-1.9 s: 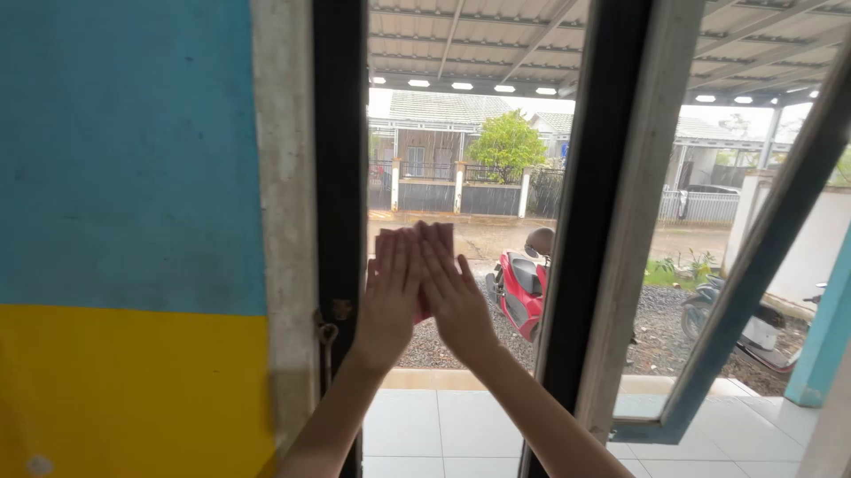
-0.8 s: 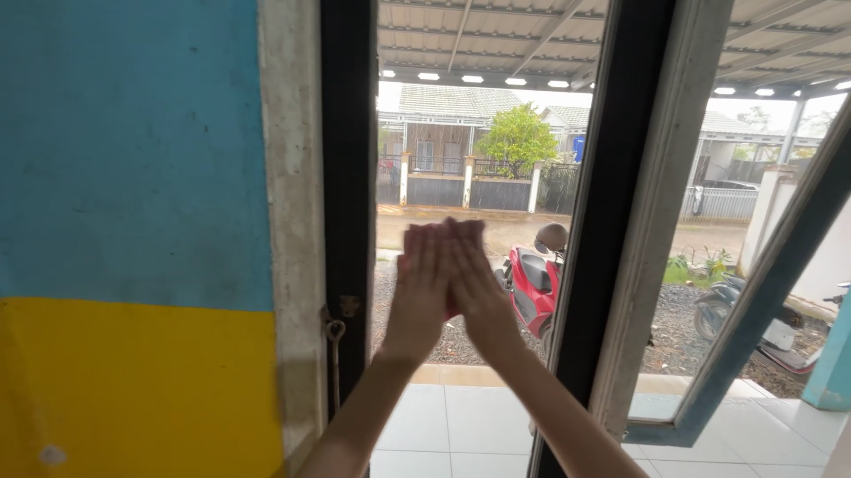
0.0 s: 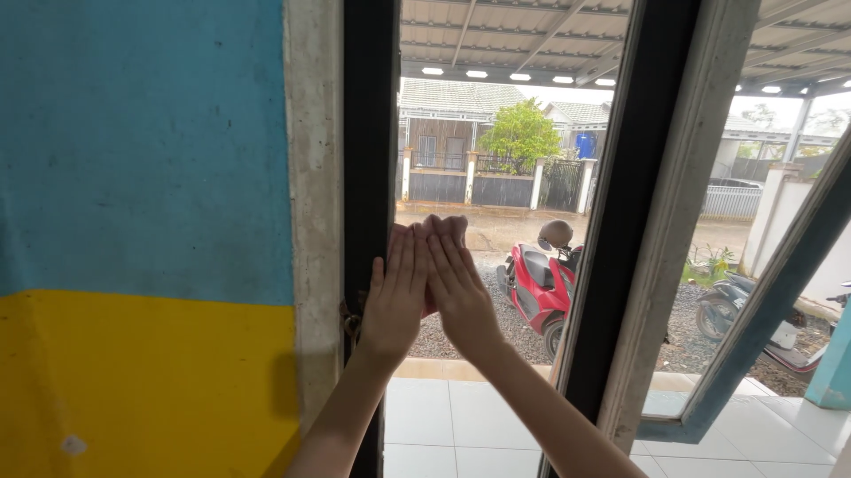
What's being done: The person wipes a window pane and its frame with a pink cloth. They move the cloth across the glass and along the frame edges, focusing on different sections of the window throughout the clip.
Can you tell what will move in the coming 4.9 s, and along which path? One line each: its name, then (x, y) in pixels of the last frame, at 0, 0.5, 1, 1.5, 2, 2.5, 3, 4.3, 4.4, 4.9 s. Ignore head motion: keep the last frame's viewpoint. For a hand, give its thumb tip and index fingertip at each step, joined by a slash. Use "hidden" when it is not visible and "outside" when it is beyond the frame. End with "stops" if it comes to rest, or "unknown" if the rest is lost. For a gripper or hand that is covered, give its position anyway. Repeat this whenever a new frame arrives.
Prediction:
pink cloth: (428, 259) (546, 276) (429, 267) (526, 270) (417, 258) (530, 270) (454, 262) (425, 266) (426, 268) (555, 279)
left hand: (418, 273)/(430, 238) (551, 288)/(557, 251) (412, 280)/(424, 242) (523, 284)/(530, 246) (410, 276)/(419, 242) (531, 289)/(530, 251) (433, 285)/(447, 243) (408, 286)/(420, 246) (418, 288)/(426, 248) (557, 302)/(558, 257)
right hand: (445, 278)/(423, 250) (546, 294)/(542, 257) (435, 284)/(418, 257) (530, 290)/(522, 263) (428, 272)/(416, 245) (528, 292)/(521, 271) (457, 281)/(448, 249) (429, 284)/(413, 255) (437, 289)/(418, 262) (555, 301)/(547, 269)

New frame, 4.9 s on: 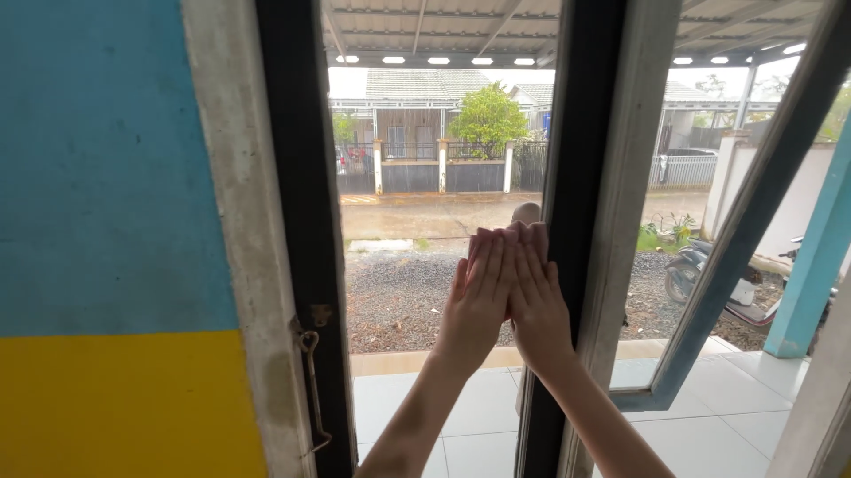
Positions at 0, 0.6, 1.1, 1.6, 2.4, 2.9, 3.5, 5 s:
pink cloth: (509, 266) (376, 278) (516, 284) (389, 276) (472, 270) (405, 266) (467, 259) (406, 262)
left hand: (512, 287)/(510, 245) (368, 298)/(376, 258) (507, 293)/(520, 258) (381, 298)/(384, 258) (456, 283)/(466, 253) (406, 279)/(406, 247) (455, 273)/(465, 243) (404, 276)/(409, 243)
right hand: (511, 286)/(502, 257) (393, 297)/(375, 272) (516, 303)/(509, 270) (395, 294)/(377, 269) (463, 287)/(459, 256) (418, 283)/(401, 263) (460, 279)/(456, 245) (419, 283)/(402, 262)

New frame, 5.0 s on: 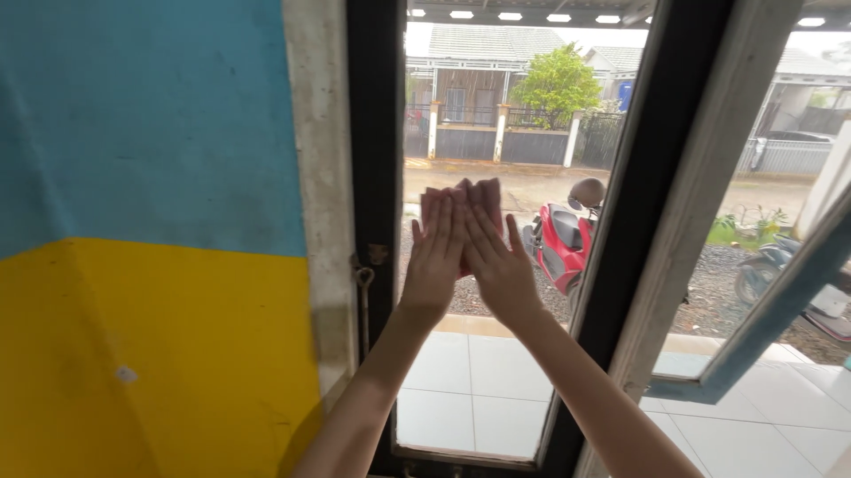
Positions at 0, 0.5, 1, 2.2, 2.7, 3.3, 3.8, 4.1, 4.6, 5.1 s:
pink cloth: (461, 223) (559, 236) (453, 222) (474, 223) (579, 236) (500, 223) (581, 248) (438, 228) (574, 237) (466, 216)
left hand: (459, 237)/(467, 203) (547, 253)/(558, 220) (450, 241)/(458, 206) (472, 244)/(479, 211) (551, 249)/(579, 221) (495, 246)/(505, 212) (561, 260)/(585, 230) (425, 247)/(445, 219) (562, 252)/(575, 223) (451, 235)/(464, 198)
right hand: (473, 246)/(458, 222) (550, 260)/(546, 226) (467, 248)/(450, 224) (490, 252)/(473, 229) (551, 262)/(563, 219) (508, 255)/(498, 233) (564, 273)/(569, 236) (448, 248)/(434, 221) (566, 262)/(557, 232) (471, 238)/(457, 212)

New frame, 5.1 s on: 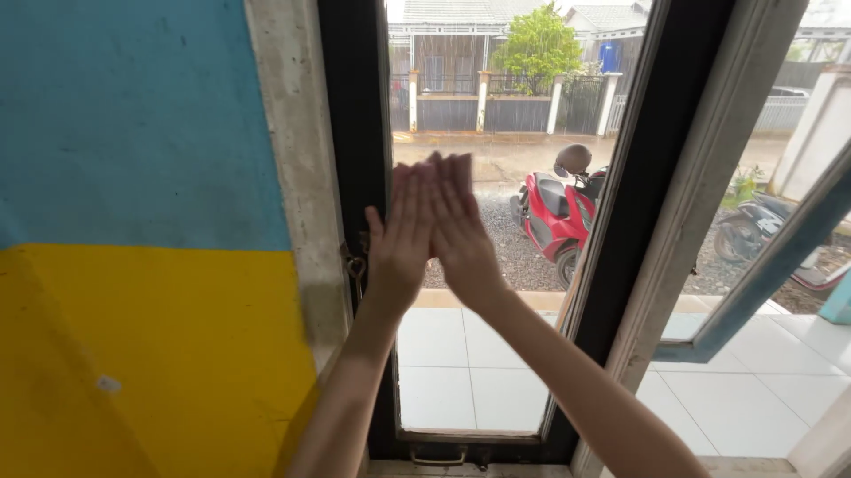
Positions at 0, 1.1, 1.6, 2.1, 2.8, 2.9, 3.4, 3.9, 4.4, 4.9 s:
pink cloth: (433, 200) (416, 203) (558, 207) (412, 209) (548, 226) (548, 228) (541, 237) (537, 256) (561, 254) (567, 265)
left hand: (420, 221)/(431, 182) (411, 226)/(419, 189) (549, 224)/(569, 187) (396, 239)/(410, 191) (539, 258)/(555, 208) (537, 260)/(554, 210) (528, 272)/(544, 222) (522, 287)/(539, 237) (554, 273)/(564, 243) (528, 294)/(568, 256)
right hand: (441, 223)/(424, 196) (423, 228)/(405, 205) (552, 243)/(547, 208) (427, 237)/(406, 208) (545, 266)/(539, 227) (541, 270)/(537, 228) (541, 279)/(540, 235) (537, 288)/(544, 243) (558, 291)/(557, 251) (566, 306)/(564, 269)

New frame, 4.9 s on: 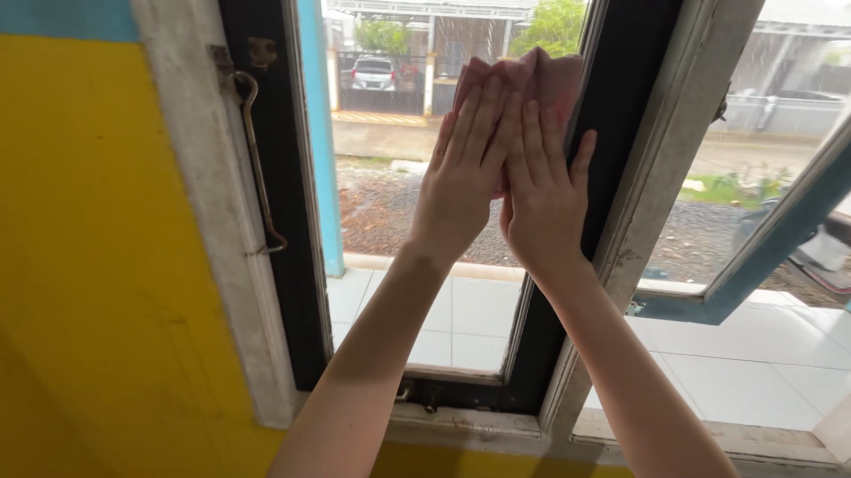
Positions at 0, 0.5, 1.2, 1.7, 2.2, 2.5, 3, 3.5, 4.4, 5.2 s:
pink cloth: (516, 117) (501, 161) (473, 269) (465, 313) (471, 350) (458, 352) (463, 446) (463, 393) (499, 310) (465, 306)
left hand: (476, 158)/(515, 100) (467, 200)/(494, 144) (456, 289)/(461, 251) (445, 333)/(452, 300) (428, 367)/(438, 346) (437, 377)/(449, 344) (427, 422)/(467, 378) (420, 371)/(430, 386) (483, 324)/(461, 282) (456, 342)/(469, 308)
right hand: (515, 170)/(512, 118) (498, 206)/(505, 159) (479, 314)/(484, 265) (467, 352)/(470, 311) (475, 359)/(494, 339) (494, 357)/(509, 333) (489, 383)/(493, 349) (518, 356)/(522, 359) (524, 344)/(551, 313) (465, 344)/(491, 301)

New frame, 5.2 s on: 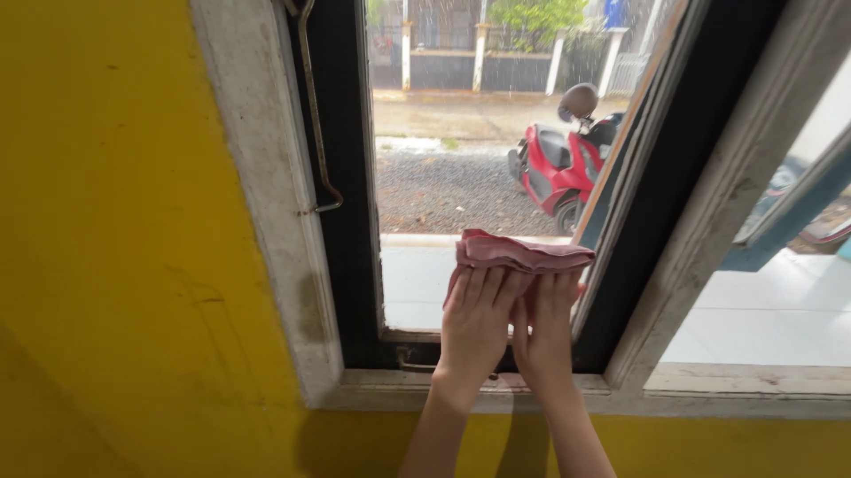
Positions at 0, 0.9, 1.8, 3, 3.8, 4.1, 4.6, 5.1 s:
pink cloth: (519, 266) (510, 272) (413, 274) (504, 282) (539, 259) (532, 280) (528, 255) (517, 286)
left hand: (510, 302)/(522, 268) (500, 314)/(512, 274) (404, 308)/(410, 272) (490, 315)/(497, 283) (527, 303)/(543, 267) (526, 317)/(536, 285) (520, 291)/(527, 259) (508, 316)/(512, 288)
right hand: (521, 302)/(547, 258) (513, 318)/(515, 273) (420, 316)/(422, 274) (504, 320)/(511, 274) (549, 302)/(548, 255) (537, 316)/(544, 271) (535, 299)/(542, 246) (526, 320)/(534, 277)

